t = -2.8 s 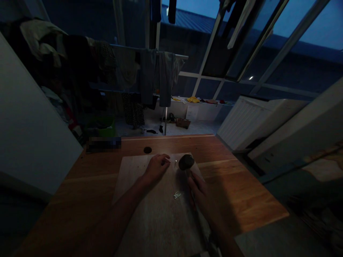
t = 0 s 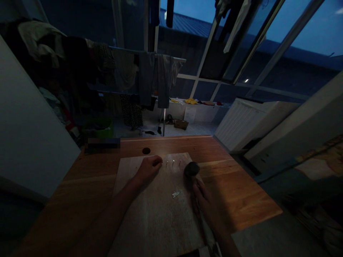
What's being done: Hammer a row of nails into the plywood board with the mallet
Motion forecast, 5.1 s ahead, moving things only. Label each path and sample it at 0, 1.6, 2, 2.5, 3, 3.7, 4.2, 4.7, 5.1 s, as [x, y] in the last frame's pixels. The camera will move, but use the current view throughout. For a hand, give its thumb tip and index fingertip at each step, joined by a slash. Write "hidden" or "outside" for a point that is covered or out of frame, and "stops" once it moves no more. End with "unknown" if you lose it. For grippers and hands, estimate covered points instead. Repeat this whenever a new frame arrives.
black rubber mallet: hidden [193, 187] [192, 187] [192, 187] [186, 184] [171, 176] [187, 187] stops
left hand: [160, 164]/[162, 164] [177, 188]/[182, 192] [172, 187]/[176, 188] [154, 164]/[154, 165] [153, 165]/[154, 165] [153, 166]/[154, 167] [173, 186]/[170, 184] [172, 197]/[173, 198] [169, 197]/[171, 196]

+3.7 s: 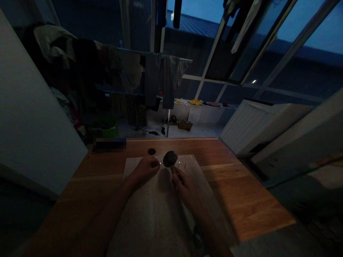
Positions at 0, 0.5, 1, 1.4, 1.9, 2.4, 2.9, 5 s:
black rubber mallet: [177, 178] [193, 190] [193, 190] [193, 189] [194, 190] [193, 189] [186, 186] [191, 189]
left hand: [158, 166]/[159, 167] [178, 188]/[176, 186] [177, 199]/[178, 200] [175, 199]/[177, 198] [151, 172]/[152, 172] [150, 166]/[151, 169] [154, 167]/[153, 167] [146, 168]/[147, 170]
right hand: [173, 174]/[169, 168] [191, 186]/[187, 180] [191, 186]/[187, 180] [190, 186]/[187, 180] [191, 186]/[188, 179] [191, 186]/[187, 180] [183, 182]/[179, 176] [188, 184]/[185, 177]

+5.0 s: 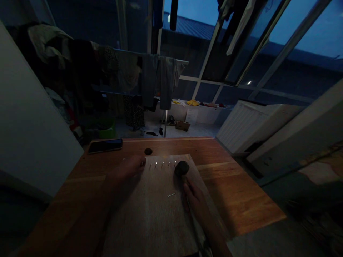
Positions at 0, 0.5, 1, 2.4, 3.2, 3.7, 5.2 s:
black rubber mallet: [187, 188] [187, 187] [187, 187] [160, 180] [183, 190] [184, 190] [150, 178]
small steel nail: [171, 195] [171, 195] [171, 195] hidden [169, 194] [137, 166] [137, 166]
right hand: [184, 182]/[181, 176] [184, 182]/[181, 177] [184, 183]/[181, 177] [157, 176]/[153, 170] [180, 185]/[177, 180] [180, 186]/[177, 180] [144, 175]/[141, 170]

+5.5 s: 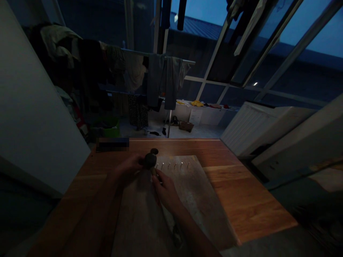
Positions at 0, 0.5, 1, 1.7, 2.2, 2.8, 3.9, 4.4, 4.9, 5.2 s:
black rubber mallet: [158, 180] [194, 205] [208, 201] stops
plywood board: [166, 202] [166, 202] [165, 204] [210, 195] [225, 189] [191, 199] [180, 197] stops
small steel nail: [188, 166] [188, 166] [188, 166] [188, 166] [188, 166] [188, 166] [196, 158] hidden hidden hidden
small steel nail: [181, 165] [181, 165] [181, 165] [181, 165] [181, 165] [181, 165] [181, 165] [188, 160] hidden hidden
small steel nail: [169, 166] [169, 166] [169, 166] [169, 166] [169, 166] [169, 166] [169, 166] [169, 166] [179, 162] [179, 162]
small steel nail: [162, 166] [162, 166] [162, 166] [162, 166] [162, 166] [162, 166] [162, 166] [162, 166] [172, 162] [174, 164]
small steel nail: [151, 166] [151, 166] [151, 166] [151, 166] [151, 166] [151, 166] [151, 166] [162, 163] hidden hidden
small steel nail: [144, 166] [145, 168] [145, 168] [145, 168] [145, 168] [145, 168] [156, 162] hidden hidden hidden
left hand: [147, 170]/[149, 169] [150, 164]/[147, 156] [132, 194]/[133, 184] [183, 202]/[184, 192] [207, 199]/[205, 194] [162, 203]/[163, 201] [161, 160]/[158, 156] [165, 163]/[166, 163] [172, 163]/[174, 164] [176, 165]/[175, 165]
right hand: [152, 176]/[148, 172] [191, 195]/[186, 192] [205, 216]/[201, 203] [257, 207]/[255, 199] unknown

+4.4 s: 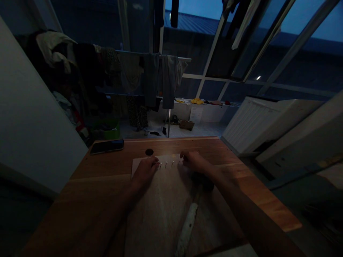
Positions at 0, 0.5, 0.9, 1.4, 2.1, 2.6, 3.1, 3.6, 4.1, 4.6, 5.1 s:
black rubber mallet: [195, 201] [195, 201] [195, 201] [195, 201] [195, 201] [195, 201] [195, 201] [195, 201] [181, 214] [198, 211] [203, 198]
plywood board: [174, 198] [174, 198] [174, 198] [174, 198] [161, 203] [110, 207] [129, 206] [164, 204] stops
left hand: [159, 164]/[161, 163] [166, 164]/[169, 164] [170, 166]/[169, 166] [159, 178]/[159, 174] [124, 201]/[126, 193] [56, 208]/[60, 204] unknown
right hand: [186, 162]/[181, 161] [176, 162]/[172, 163] [175, 163]/[171, 166] [173, 178]/[167, 178] [214, 202]/[207, 193] [162, 217]/[154, 203] [180, 208]/[174, 198] [218, 203]/[212, 198] [182, 204]/[178, 196] [193, 201]/[194, 195] [196, 190]/[196, 182]

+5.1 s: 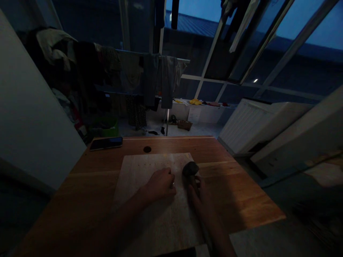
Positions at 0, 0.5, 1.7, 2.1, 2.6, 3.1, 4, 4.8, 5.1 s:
black rubber mallet: [196, 189] [199, 189] [192, 182] [191, 171] [189, 171] stops
left hand: [172, 188]/[171, 186] [174, 170]/[173, 170] [181, 164]/[184, 164] stops
right hand: [191, 184]/[191, 177] [190, 182]/[189, 179] [191, 183]/[190, 181] [190, 169]/[192, 174] [190, 165]/[191, 169] [190, 166]/[190, 167] [190, 167]/[188, 165] stops

